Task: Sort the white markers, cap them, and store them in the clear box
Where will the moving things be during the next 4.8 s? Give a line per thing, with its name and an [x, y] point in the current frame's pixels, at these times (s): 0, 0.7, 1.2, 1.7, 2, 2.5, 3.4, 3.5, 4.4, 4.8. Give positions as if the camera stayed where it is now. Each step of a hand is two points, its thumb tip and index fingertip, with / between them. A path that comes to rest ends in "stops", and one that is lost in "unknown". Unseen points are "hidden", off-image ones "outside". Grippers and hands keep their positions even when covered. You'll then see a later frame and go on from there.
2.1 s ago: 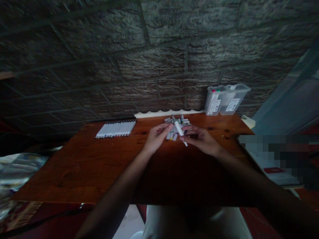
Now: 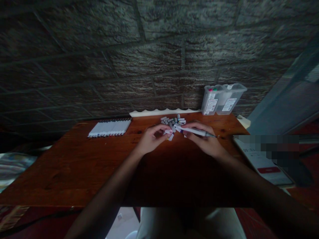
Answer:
white dual-tip marker: [196, 132] [199, 131] [197, 135] [206, 122] [205, 126] [204, 126] [193, 134] [195, 132] [208, 116] [204, 126]
white marker cap with pink end: [168, 131] [168, 130] [168, 131] [166, 129] [167, 130] [167, 129] hidden hidden [177, 133] [176, 133]
left hand: [171, 135]/[171, 131] [171, 136]/[171, 129] [170, 135]/[171, 129] [170, 134]/[170, 128] [170, 134]/[170, 128] [170, 134]/[170, 127] [178, 139]/[178, 136] [178, 138]/[178, 134] [178, 137]/[180, 131] [177, 137]/[181, 132]
right hand: [185, 133]/[182, 129] [186, 133]/[183, 129] [184, 136]/[181, 130] [195, 123]/[193, 120] [192, 125]/[190, 121] [193, 123]/[191, 120] [188, 138]/[185, 132] [187, 136]/[185, 129] [198, 118]/[193, 116] [190, 129]/[188, 128]

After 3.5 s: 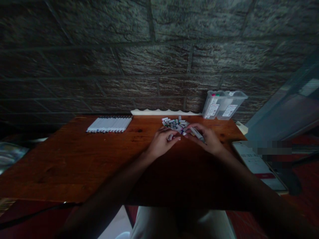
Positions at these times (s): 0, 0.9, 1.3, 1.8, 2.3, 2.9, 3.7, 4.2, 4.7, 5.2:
white dual-tip marker: [197, 134] [211, 119] [207, 128] [199, 133] [211, 123] [196, 134] [209, 124] [198, 123] [198, 125] [206, 133]
white marker cap with pink end: hidden [180, 133] [178, 133] [178, 133] [177, 133] [175, 133] [175, 133] [175, 134] [175, 133] [173, 129]
left hand: [180, 138]/[180, 135] [180, 138]/[182, 132] [179, 137]/[183, 133] [179, 137]/[184, 133] [177, 137]/[181, 132] [177, 136]/[181, 132] [177, 137]/[179, 132] [179, 138]/[177, 134] [178, 138]/[176, 133] [176, 134]/[173, 129]
right hand: [188, 137]/[187, 130] [201, 120]/[197, 118] [194, 130]/[191, 129] [186, 137]/[183, 133] [199, 125]/[198, 124] [187, 137]/[183, 132] [196, 126]/[194, 122] [199, 121]/[196, 133] [197, 122]/[195, 136] [193, 131]/[190, 126]

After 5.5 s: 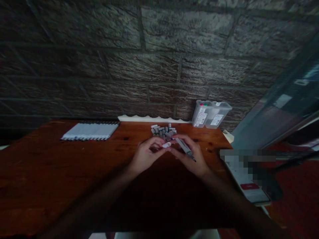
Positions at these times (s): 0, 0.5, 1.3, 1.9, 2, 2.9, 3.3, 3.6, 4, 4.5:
white dual-tip marker: [184, 147] [183, 146] [182, 144] [181, 147] [180, 147] [185, 137] [176, 138] [165, 126] [178, 144] [174, 148]
left hand: [169, 150]/[164, 145] [149, 132]/[146, 133] [156, 138]/[154, 139] [165, 151]/[169, 141] [166, 152]/[171, 146] [164, 147]/[167, 142] [166, 147]/[167, 141] [163, 143]/[162, 138] [169, 155]/[171, 153] [159, 144]/[160, 143]
right hand: [170, 151]/[172, 139] [177, 149]/[175, 142] [182, 146]/[175, 139] [173, 150]/[174, 140] [171, 152]/[173, 141] [177, 141]/[174, 140] [174, 145]/[174, 142] [183, 135]/[183, 131] [175, 144]/[174, 144] [172, 149]/[173, 150]

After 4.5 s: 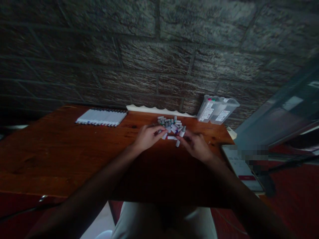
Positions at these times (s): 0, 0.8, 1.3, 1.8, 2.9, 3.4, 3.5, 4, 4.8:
white dual-tip marker: [180, 138] [186, 136] [184, 133] [185, 138] [191, 137] [181, 135] [182, 135] [171, 121] [171, 126]
left hand: [167, 133]/[166, 133] [160, 127]/[161, 127] [174, 145]/[177, 141] [178, 150]/[177, 144] [160, 126]/[161, 127] [168, 136]/[169, 133] [171, 141]/[173, 135] [167, 130]/[167, 126] [165, 133]/[167, 128]
right hand: [178, 139]/[179, 140] [182, 136]/[182, 135] [182, 135]/[181, 133] [181, 137]/[182, 136] [191, 128]/[191, 139] [183, 132]/[183, 135] [182, 133]/[182, 137] [187, 135]/[189, 133] [183, 129]/[184, 128]

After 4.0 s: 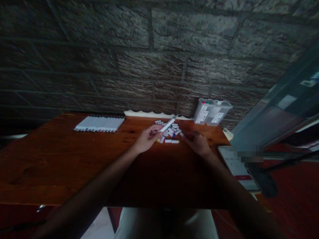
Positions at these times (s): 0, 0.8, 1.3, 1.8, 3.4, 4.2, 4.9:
white dual-tip marker: [167, 125] [168, 130] [165, 130] [166, 133] [177, 144] [169, 134] [168, 130]
left hand: [164, 134]/[164, 129] [163, 137]/[164, 132] [162, 136]/[163, 133] [162, 137]/[164, 133] [172, 145]/[173, 141] [164, 138]/[168, 132] [154, 123]/[156, 124]
right hand: [184, 138]/[186, 136] [181, 132]/[182, 131] [186, 129]/[184, 127] [187, 129]/[184, 126] [207, 123]/[188, 119] [184, 134]/[182, 133] [183, 135]/[182, 135]

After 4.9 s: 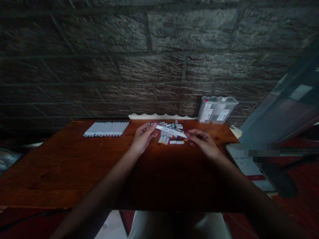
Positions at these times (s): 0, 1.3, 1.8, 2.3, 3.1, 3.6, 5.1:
white dual-tip marker: [171, 131] [191, 142] [195, 128] [230, 86] [212, 106] [212, 109] hidden
left hand: [157, 125]/[159, 126] [184, 164]/[187, 164] [179, 148]/[181, 144] [174, 141]/[176, 143] [172, 139]/[175, 140] [172, 139]/[174, 139] [134, 133]/[135, 133]
right hand: [187, 135]/[186, 135] [199, 125]/[195, 122] [208, 120]/[210, 114] [241, 77]/[249, 73] [213, 99]/[212, 102] [215, 99]/[212, 100] [186, 131]/[187, 138]

